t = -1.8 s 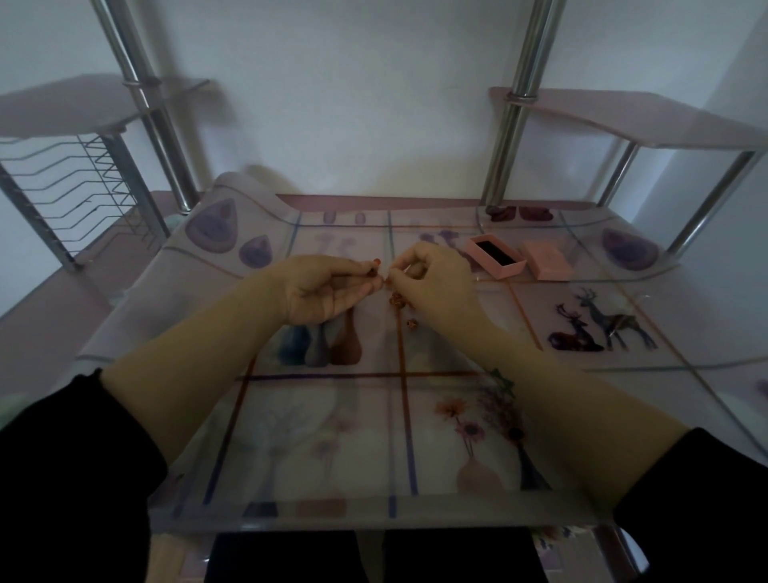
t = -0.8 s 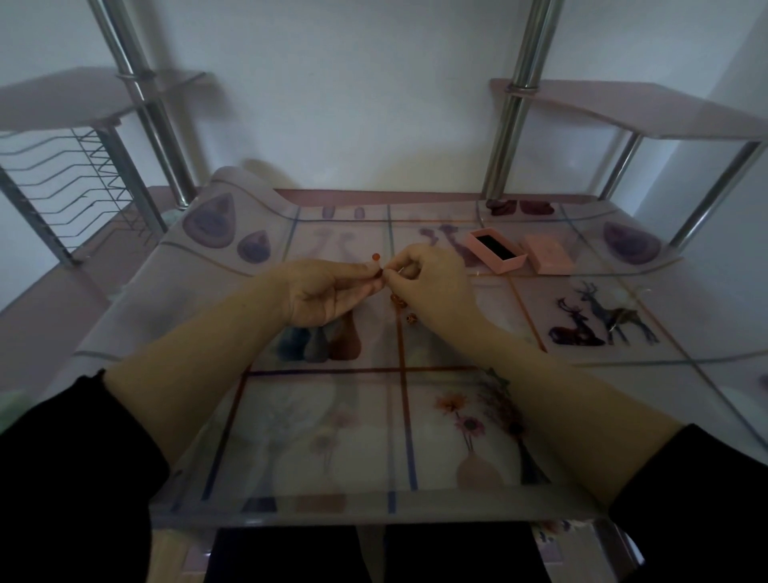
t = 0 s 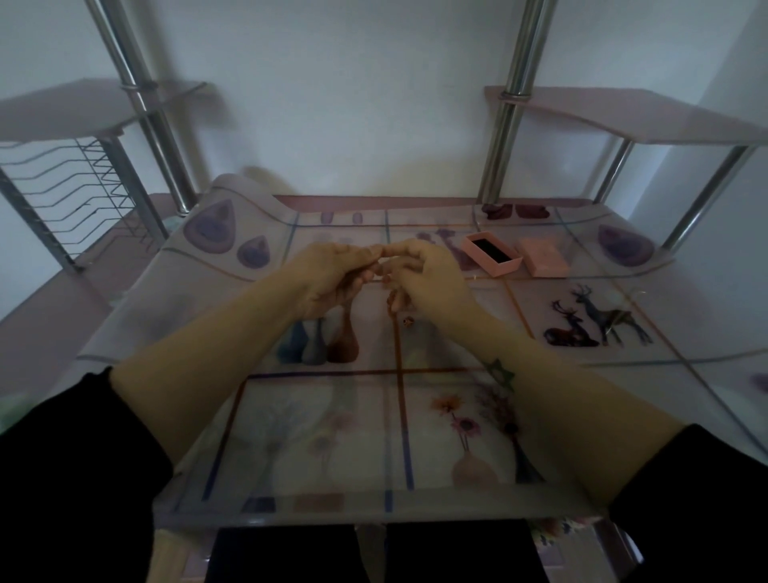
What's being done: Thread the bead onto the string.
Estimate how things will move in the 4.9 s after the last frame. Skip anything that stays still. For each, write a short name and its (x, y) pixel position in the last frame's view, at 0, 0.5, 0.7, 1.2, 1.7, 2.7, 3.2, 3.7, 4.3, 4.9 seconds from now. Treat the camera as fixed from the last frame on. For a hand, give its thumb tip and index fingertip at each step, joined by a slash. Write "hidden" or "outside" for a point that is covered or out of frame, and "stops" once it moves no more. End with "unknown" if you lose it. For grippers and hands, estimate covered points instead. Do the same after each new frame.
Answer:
left hand: (378, 249)/(380, 261) (381, 246)/(384, 254) (389, 270)/(388, 264) (382, 270)/(387, 266) (369, 264)/(377, 265) (370, 267)/(380, 266) (373, 268)/(382, 266) (374, 269)/(383, 268) (375, 270)/(384, 271) (375, 257)/(375, 262)
right hand: (396, 270)/(382, 255) (394, 262)/(394, 268) (401, 263)/(399, 267) (397, 263)/(397, 266) (386, 261)/(391, 265) (385, 271)/(391, 274) (382, 269)/(387, 275) (384, 270)/(384, 272) (384, 268)/(384, 268) (385, 276)/(385, 263)

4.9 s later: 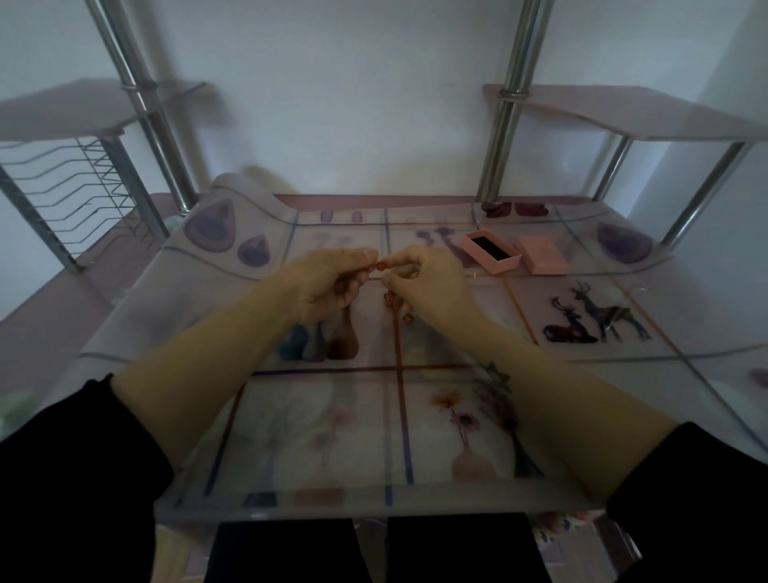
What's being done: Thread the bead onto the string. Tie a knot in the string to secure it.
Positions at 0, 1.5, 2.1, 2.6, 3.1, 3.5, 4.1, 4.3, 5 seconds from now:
amber bead bracelet string: (392, 299) (407, 290) (401, 301) (398, 302) (397, 304) (398, 305) (385, 296) (372, 291) (377, 291)
left hand: (375, 255)/(375, 259) (393, 298)/(397, 295) (377, 268)/(388, 268) (373, 270)/(385, 267) (373, 270)/(386, 267) (375, 269)/(382, 268) (357, 236)/(362, 238) (316, 235)/(320, 237) (357, 252)/(351, 257)
right hand: (385, 274)/(384, 261) (404, 262)/(404, 265) (392, 268)/(398, 270) (392, 268)/(398, 272) (389, 272)/(396, 273) (384, 272)/(386, 271) (418, 266)/(405, 260) (435, 264)/(418, 261) (432, 268)/(418, 266)

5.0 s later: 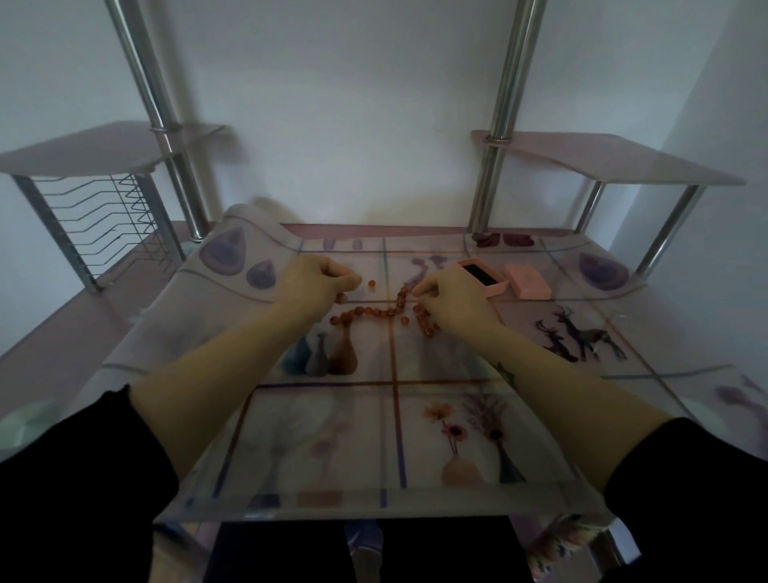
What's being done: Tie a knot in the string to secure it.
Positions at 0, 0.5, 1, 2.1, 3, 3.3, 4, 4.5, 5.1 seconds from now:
amber bead bracelet string: (374, 313) (381, 311) (383, 309) (381, 309) (390, 303) (386, 294) (381, 299) (381, 298) (393, 295)
left hand: (357, 276)/(352, 281) (410, 270)/(403, 273) (420, 273)/(415, 271) (412, 281)/(409, 274) (401, 263)/(395, 266) (396, 240)/(387, 238) (384, 232)/(388, 238) (382, 211)/(384, 209) (385, 256)/(399, 256)
right hand: (425, 292)/(413, 290) (440, 281)/(419, 282) (448, 281)/(438, 279) (422, 278)/(423, 289) (406, 254)/(402, 255) (415, 231)/(398, 232) (386, 224)/(386, 222) (372, 252)/(372, 253) (391, 245)/(390, 252)

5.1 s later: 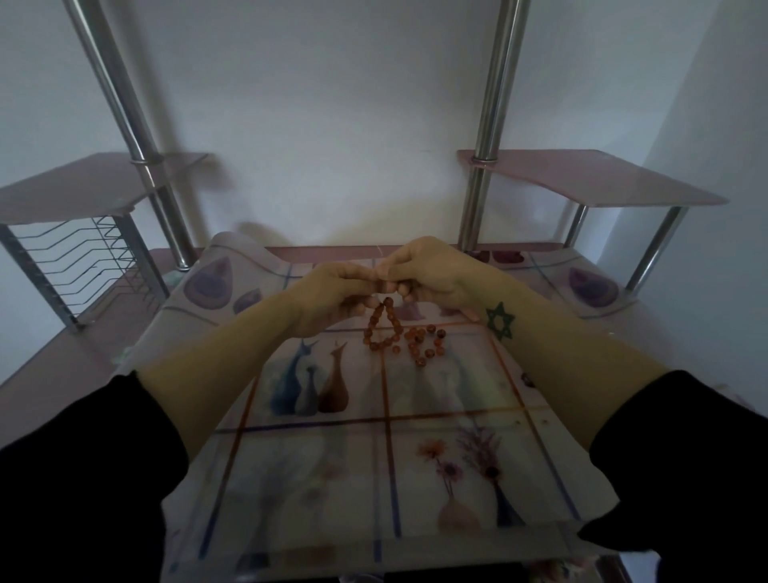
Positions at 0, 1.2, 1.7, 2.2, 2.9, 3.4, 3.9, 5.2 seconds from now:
amber bead bracelet string: (383, 327) (378, 331) (371, 312) (377, 321) (371, 307) (370, 315) (361, 318) (363, 317)
left hand: (373, 286)/(387, 286) (381, 298)/(389, 299) (371, 271)/(379, 274) (364, 285)/(372, 279) (362, 264)/(364, 262) (371, 275)/(373, 268) (354, 270)/(360, 271) (362, 294)/(365, 284)
right hand: (379, 275)/(378, 281) (373, 270)/(378, 269) (377, 293)/(362, 283) (377, 291)/(376, 294) (370, 264)/(360, 284) (371, 264)/(368, 276) (379, 262)/(382, 267) (372, 295)/(372, 293)

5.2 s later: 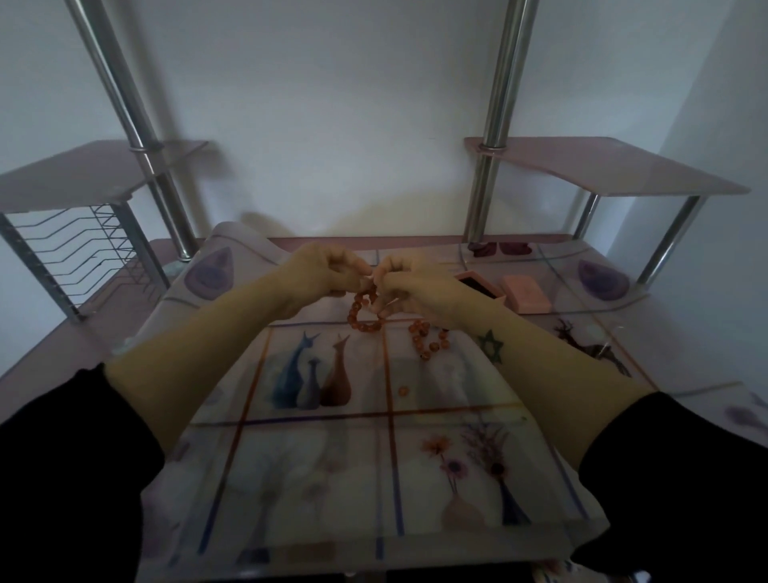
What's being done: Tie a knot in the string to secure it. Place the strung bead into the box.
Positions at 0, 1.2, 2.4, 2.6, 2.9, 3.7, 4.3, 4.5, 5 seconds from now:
amber bead bracelet string: (366, 309) (373, 302) (347, 326) stops
left hand: (366, 286)/(369, 275) (352, 270)/(353, 265) (351, 297)/(360, 286) (355, 302)/(363, 288) (356, 304)/(363, 292) (375, 430)/(379, 418) (454, 290)/(455, 285) (487, 270)/(481, 270) (427, 312)/(433, 307)
right hand: (376, 287)/(376, 284) (395, 271)/(392, 275) (371, 294)/(368, 296) (365, 297)/(369, 297) (368, 301)/(377, 304) (393, 374)/(393, 375) (470, 284)/(473, 287) (487, 279)/(483, 280) (445, 321)/(443, 319)

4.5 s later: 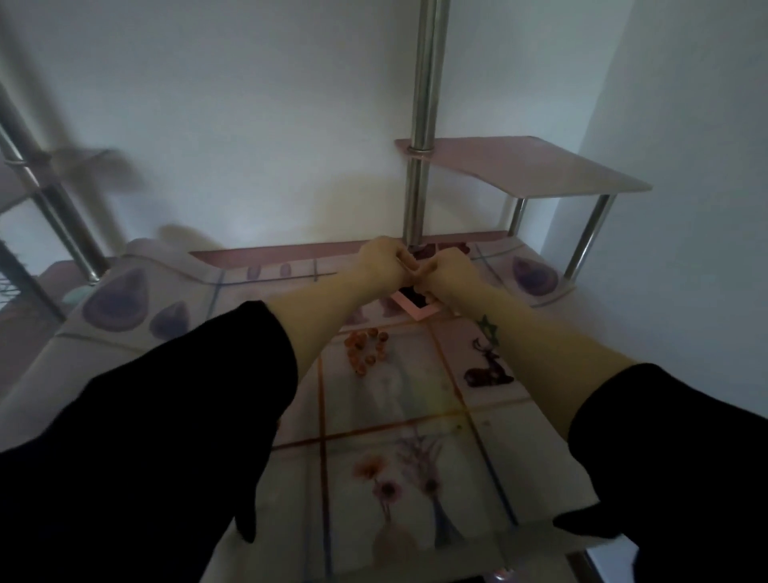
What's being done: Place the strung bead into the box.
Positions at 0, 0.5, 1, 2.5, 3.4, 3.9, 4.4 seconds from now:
left hand: (421, 275)/(416, 275) (365, 322)/(370, 317) (375, 326)/(379, 323) (357, 340)/(360, 329) (416, 277)/(412, 275) (376, 320)/(382, 315) (373, 366)/(367, 346)
right hand: (423, 284)/(420, 284) (382, 331)/(381, 328) (384, 318)/(386, 318) (376, 339)/(377, 332) (412, 292)/(418, 281) (391, 324)/(394, 318) (374, 368)/(377, 362)

